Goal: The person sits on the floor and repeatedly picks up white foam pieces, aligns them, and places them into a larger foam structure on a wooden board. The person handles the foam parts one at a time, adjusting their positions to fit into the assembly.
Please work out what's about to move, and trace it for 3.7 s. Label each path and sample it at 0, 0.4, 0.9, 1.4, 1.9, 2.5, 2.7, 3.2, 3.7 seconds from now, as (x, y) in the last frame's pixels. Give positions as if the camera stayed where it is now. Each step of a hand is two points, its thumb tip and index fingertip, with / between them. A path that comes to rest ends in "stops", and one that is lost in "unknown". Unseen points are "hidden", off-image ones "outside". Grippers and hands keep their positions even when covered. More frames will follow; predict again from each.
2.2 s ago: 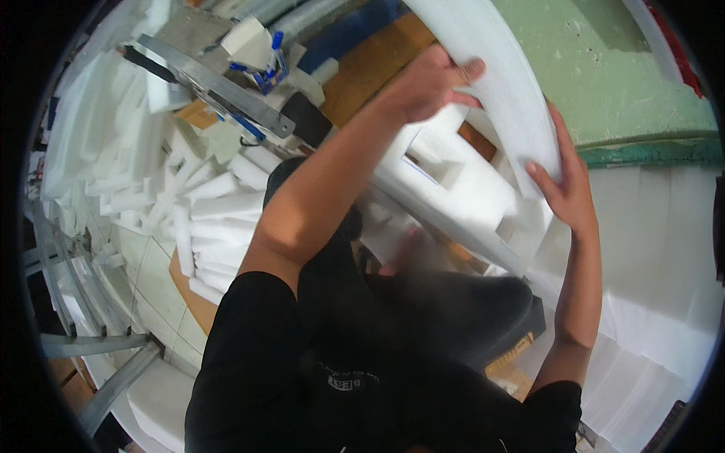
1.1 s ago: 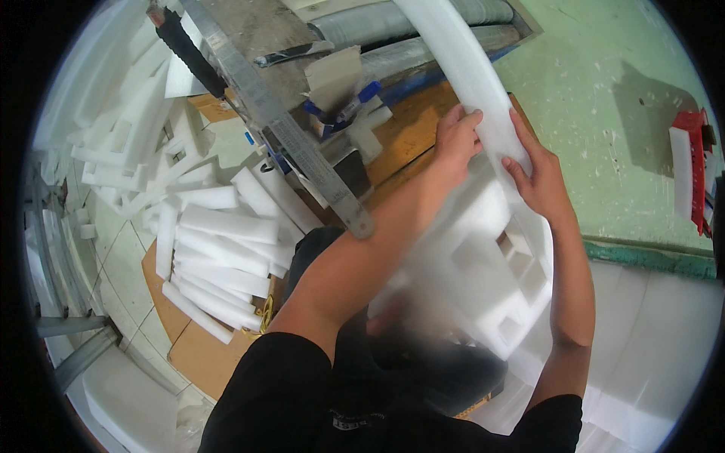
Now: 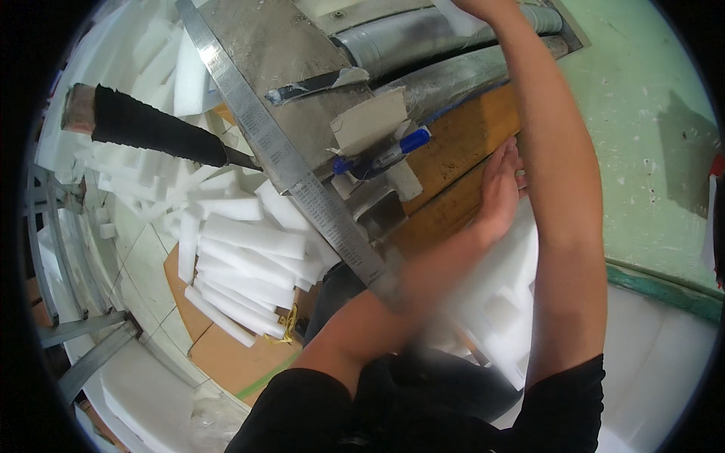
long white foam strip: (455, 14) outside (564, 77) (555, 73) (633, 305) (540, 326) (531, 345) (524, 333) (522, 332)
white foam frame assembly with cutouts: (498, 289) (498, 289) (532, 293) (517, 305) (518, 300) (501, 328) stops
left hand: (508, 146)/(512, 142) (539, 174)/(544, 179) (548, 296)/(548, 287) (541, 310)/(539, 299) (466, 292)/(481, 246) (468, 258)/(496, 226) (506, 303)/(544, 273) (500, 283)/(524, 274) (495, 279)/(518, 278)
right hand: outside outside (603, 183)/(613, 134) (608, 165)/(586, 112) (601, 385)/(617, 343) (540, 390)/(555, 375) (540, 387)/(553, 371) (540, 382)/(551, 366) (536, 381)/(547, 367)

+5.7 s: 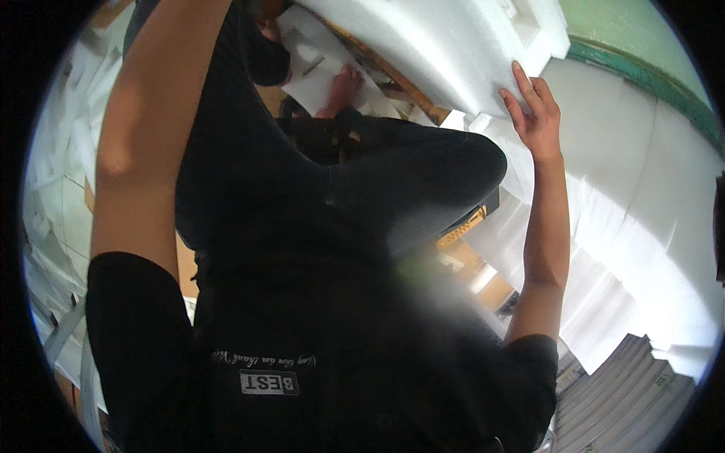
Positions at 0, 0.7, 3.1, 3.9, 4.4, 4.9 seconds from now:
long white foam strip: (470, 40) (453, 17) (476, 40) (468, 11) outside outside
right hand: (504, 92)/(512, 61) (528, 46)/(550, 54) (520, 30)/(551, 46) (511, 36)/(547, 48) (464, 1)/outside (456, 5)/outside

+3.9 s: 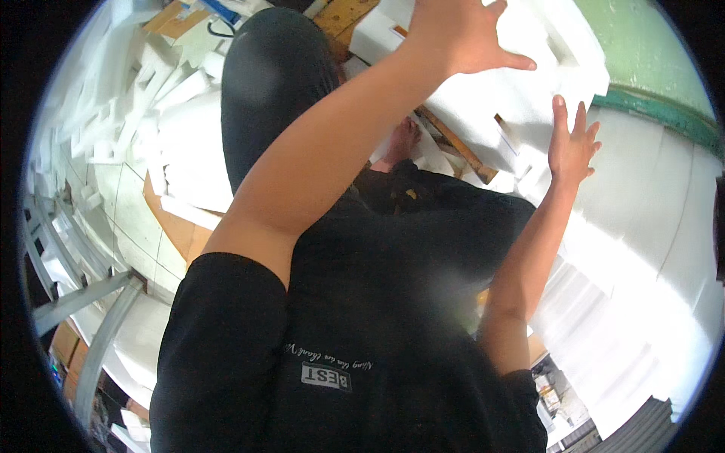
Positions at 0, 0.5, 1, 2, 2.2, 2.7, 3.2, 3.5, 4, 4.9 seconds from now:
long white foam strip: (510, 74) (493, 60) (500, 59) (505, 80) (503, 77) (511, 76) (501, 50) (508, 55) (551, 103) (490, 65)
white foam frame assembly with cutouts: (493, 85) (493, 85) (493, 85) (493, 85) (493, 85) (493, 85) (493, 85) (493, 85) (493, 85) (514, 32)
left hand: (529, 61)/outside (443, 6)/outside (446, 24)/(456, 5) (504, 55)/outside (504, 58)/outside (515, 62)/outside (519, 65)/outside (519, 64)/outside (546, 57)/(541, 26) (560, 113)/(554, 76)
right hand: (549, 97)/(585, 105) (505, 64)/(524, 51) (498, 69)/(518, 60) (539, 93)/(569, 111) (544, 92)/(572, 109) (537, 95)/(571, 100) (544, 92)/(571, 104) (544, 92)/(569, 103) (534, 189)/(539, 187) (528, 172)/(529, 169)

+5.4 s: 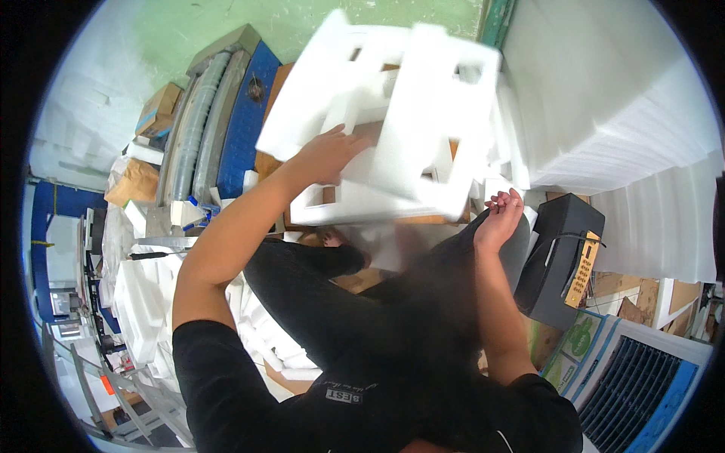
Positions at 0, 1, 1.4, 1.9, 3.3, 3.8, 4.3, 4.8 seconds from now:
long white foam strip: (301, 85) (366, 67) (357, 64) (335, 60) hidden (349, 57) (380, 74) (377, 66)
white foam frame assembly with cutouts: (383, 119) (378, 145) (367, 140) (353, 151) (335, 161) (337, 163) (354, 150) (370, 157)
long white foam strip: hidden (376, 198) (358, 184) (250, 128) (198, 128) (181, 139) (210, 113) (173, 133)
left hand: (336, 176)/(366, 144) (309, 132)/(308, 118) (308, 198)/(292, 176) (344, 196)/(339, 171) (308, 159)/(310, 149) (305, 154)/(309, 147) (324, 158)/(325, 153) (345, 203)/(348, 169)
right hand: (514, 199)/(510, 190) (466, 202)/(484, 193) (425, 224)/(430, 180) (330, 142)/(286, 113) (182, 132)/(166, 123) (158, 129)/(158, 111) (242, 101)/(220, 91) (189, 127)/(202, 113)

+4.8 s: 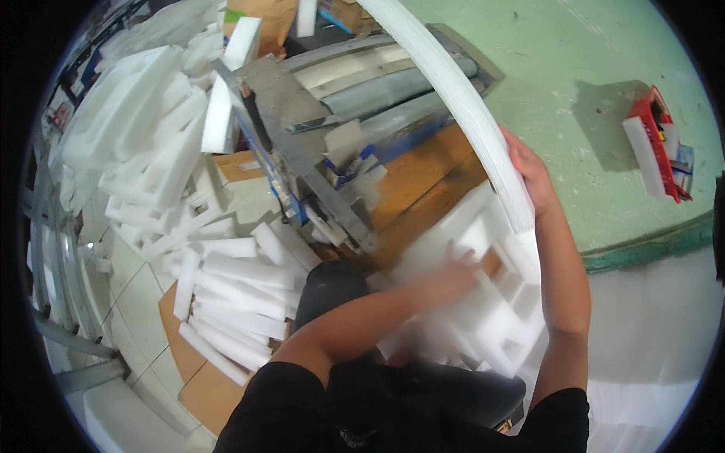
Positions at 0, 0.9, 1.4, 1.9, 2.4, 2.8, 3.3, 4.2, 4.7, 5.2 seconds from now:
long white foam strip: (459, 91) (527, 283) (514, 285) (496, 284) (491, 283) (489, 287) (490, 282) (496, 306) (498, 314) (518, 294)
left hand: (447, 301)/(474, 283) (428, 274)/(462, 236) (457, 206)/(463, 181) (476, 207)/(482, 194) (472, 208)/(472, 200) (470, 217)/(473, 206) (464, 211)/(467, 200) unknown
right hand: (511, 146)/(490, 125) (536, 359)/(548, 337) (528, 344)/(540, 321) (518, 336)/(527, 312) (517, 334)/(524, 310) (517, 336)/(521, 312) (516, 337)/(518, 312) (510, 334)/(512, 312) (507, 334)/(511, 313) (532, 316)/(545, 291)

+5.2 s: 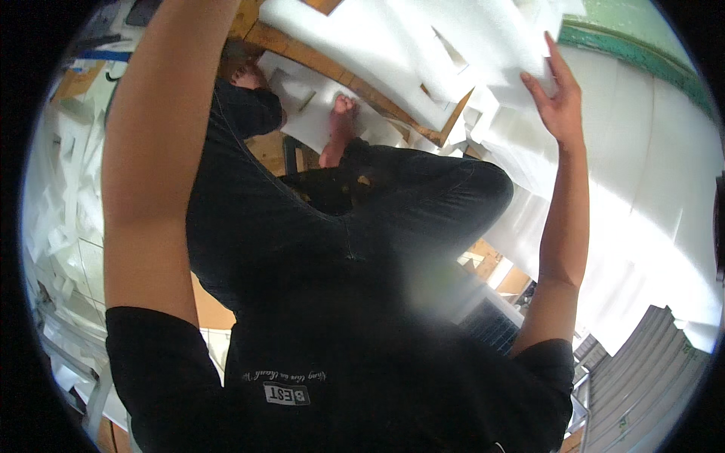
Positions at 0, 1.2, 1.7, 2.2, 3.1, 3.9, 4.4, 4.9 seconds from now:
long white foam strip: (493, 34) (478, 13) (479, 26) (486, 46) (488, 63) (485, 48) (483, 52) (478, 27)
right hand: (521, 73)/(542, 37) (533, 56)/(548, 56) (524, 48)/(547, 47) (525, 49)/(545, 48) (529, 51)/(547, 52) (531, 48)/(545, 49) (525, 50)/(540, 49) (516, 3)/outside

